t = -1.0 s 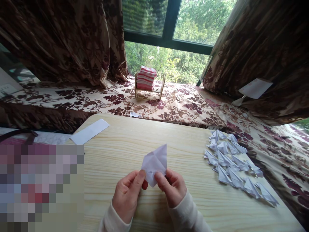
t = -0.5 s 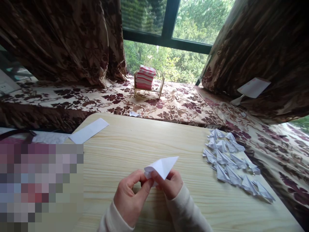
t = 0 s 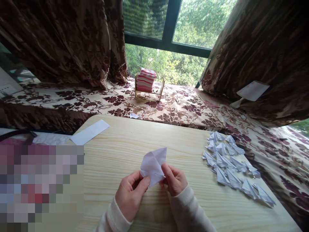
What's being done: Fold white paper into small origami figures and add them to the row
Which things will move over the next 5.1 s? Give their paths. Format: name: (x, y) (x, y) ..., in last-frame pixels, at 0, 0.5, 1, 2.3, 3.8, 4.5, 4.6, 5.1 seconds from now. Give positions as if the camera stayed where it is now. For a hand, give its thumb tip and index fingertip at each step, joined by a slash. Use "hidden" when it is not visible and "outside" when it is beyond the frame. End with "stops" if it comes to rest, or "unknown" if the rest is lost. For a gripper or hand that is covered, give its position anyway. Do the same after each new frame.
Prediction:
white origami paper: (154, 166) (153, 181) (150, 178) (145, 194) (143, 191) (143, 187) (144, 188) (146, 188)
left hand: (152, 177)/(154, 183) (141, 179)/(139, 183) (135, 169)/(140, 166) (133, 197)/(146, 182) (132, 201)/(141, 191) (141, 209)/(147, 198) (143, 208)/(148, 197) (143, 206)/(149, 194)
right hand: (159, 166)/(157, 179) (166, 177)/(167, 167) (165, 182)/(157, 177) (154, 217)/(151, 201) (153, 183)/(150, 179) (157, 175)/(156, 170) (156, 178)/(156, 171) (155, 180)/(157, 182)

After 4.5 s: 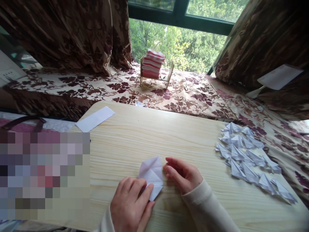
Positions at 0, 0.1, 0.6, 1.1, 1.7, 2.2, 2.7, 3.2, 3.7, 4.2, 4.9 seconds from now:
left hand: (150, 198)/(156, 187) (152, 197)/(158, 186) (153, 195)/(158, 183) (141, 172)/(140, 166) (146, 186)/(153, 178) (151, 189)/(156, 176) (151, 190)/(156, 176) (151, 189)/(155, 176) (140, 166)/(142, 164) (144, 174)/(144, 174) (145, 173)/(146, 173)
right hand: (167, 165)/(165, 159) (165, 167)/(164, 160) (164, 170)/(166, 171) (162, 171)/(162, 177) (161, 173)/(160, 174) (160, 175)/(156, 173) (162, 181)/(155, 174) (162, 176)/(155, 172) (164, 178)/(161, 180) stops

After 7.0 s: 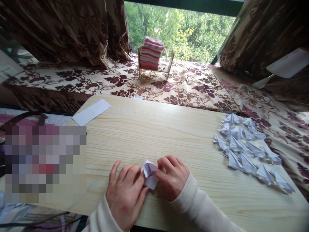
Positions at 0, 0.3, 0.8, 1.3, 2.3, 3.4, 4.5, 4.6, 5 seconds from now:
white origami paper: (150, 175) (151, 174) (150, 174) (148, 173) (148, 172) (147, 169) stops
left hand: (146, 185)/(149, 175) (145, 175)/(148, 174) (143, 182)/(148, 178) (145, 198)/(150, 180) (153, 193)/(155, 175) (150, 194)/(152, 178) stops
right hand: (156, 172)/(155, 173) (156, 172)/(154, 173) (158, 174)/(154, 175) (159, 176)/(152, 175) (166, 174)/(152, 169) (151, 175)/(150, 174) (154, 179)/(147, 171) stops

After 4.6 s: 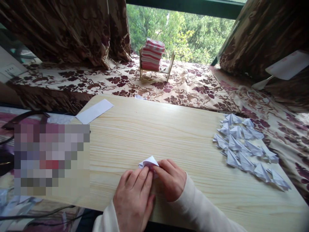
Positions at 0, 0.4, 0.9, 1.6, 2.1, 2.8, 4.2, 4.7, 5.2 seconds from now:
white origami paper: (150, 165) (150, 164) (150, 165) (150, 165) (148, 163) (146, 162) (150, 167) (144, 176) (146, 179)
left hand: (153, 189)/(155, 173) (153, 190)/(154, 172) (155, 188)/(156, 172) (153, 184)/(155, 170) (152, 185)/(154, 169) (143, 186)/(149, 174) (146, 170)/(153, 157) (137, 182)/(142, 167) (136, 183)/(138, 178)
right hand: (157, 175)/(148, 166) (157, 176)/(149, 167) (163, 173)/(155, 167) (164, 175)/(155, 169) (156, 164)/(151, 161) (152, 165)/(148, 160) (156, 170)/(151, 162) (155, 171)/(149, 168) (151, 169)/(151, 165)

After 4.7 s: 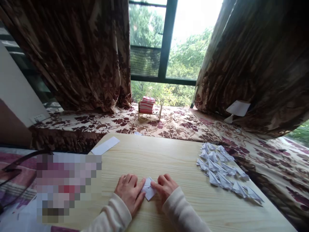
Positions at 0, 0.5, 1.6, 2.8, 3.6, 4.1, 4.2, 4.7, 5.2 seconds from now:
white origami paper: (148, 189) (150, 193) (160, 158) (165, 156) (164, 161) (165, 159) (164, 159) (159, 152) (160, 154)
left hand: (143, 190)/(146, 179) (143, 191)/(144, 190) (160, 152)/(158, 158) (166, 157)/(163, 165) (167, 158)/(160, 164) (165, 155)/(163, 162) (163, 154)/(162, 159) (160, 152)/(160, 155) (160, 150)/(162, 155)
right hand: (156, 186)/(151, 184) (153, 185)/(152, 183) (162, 150)/(162, 156) (168, 149)/(164, 154) (165, 150)/(164, 155) (167, 150)/(167, 158) (167, 151)/(165, 156) (168, 156)/(166, 146) (171, 157)/(164, 153)

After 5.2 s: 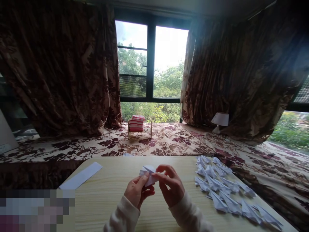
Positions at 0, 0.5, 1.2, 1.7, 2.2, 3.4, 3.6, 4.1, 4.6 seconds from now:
white origami paper: (148, 175) (150, 178) (145, 184) (146, 185) (148, 186) (147, 182) (146, 180) (153, 192) (152, 192)
left hand: (148, 170)/(153, 177) (153, 175)/(153, 178) (148, 175)/(149, 178) (150, 176)/(150, 180) (152, 178)/(152, 181) (154, 182)/(153, 184) (153, 180)/(152, 183) (158, 193)/(158, 195) (157, 194)/(157, 196)
right hand: (162, 177)/(153, 173) (157, 180)/(153, 172) (157, 186)/(149, 179) (155, 186)/(150, 183) (154, 181)/(155, 185) (152, 179)/(157, 185) (155, 177)/(157, 182) (159, 187)/(155, 183) (159, 185)/(156, 183)

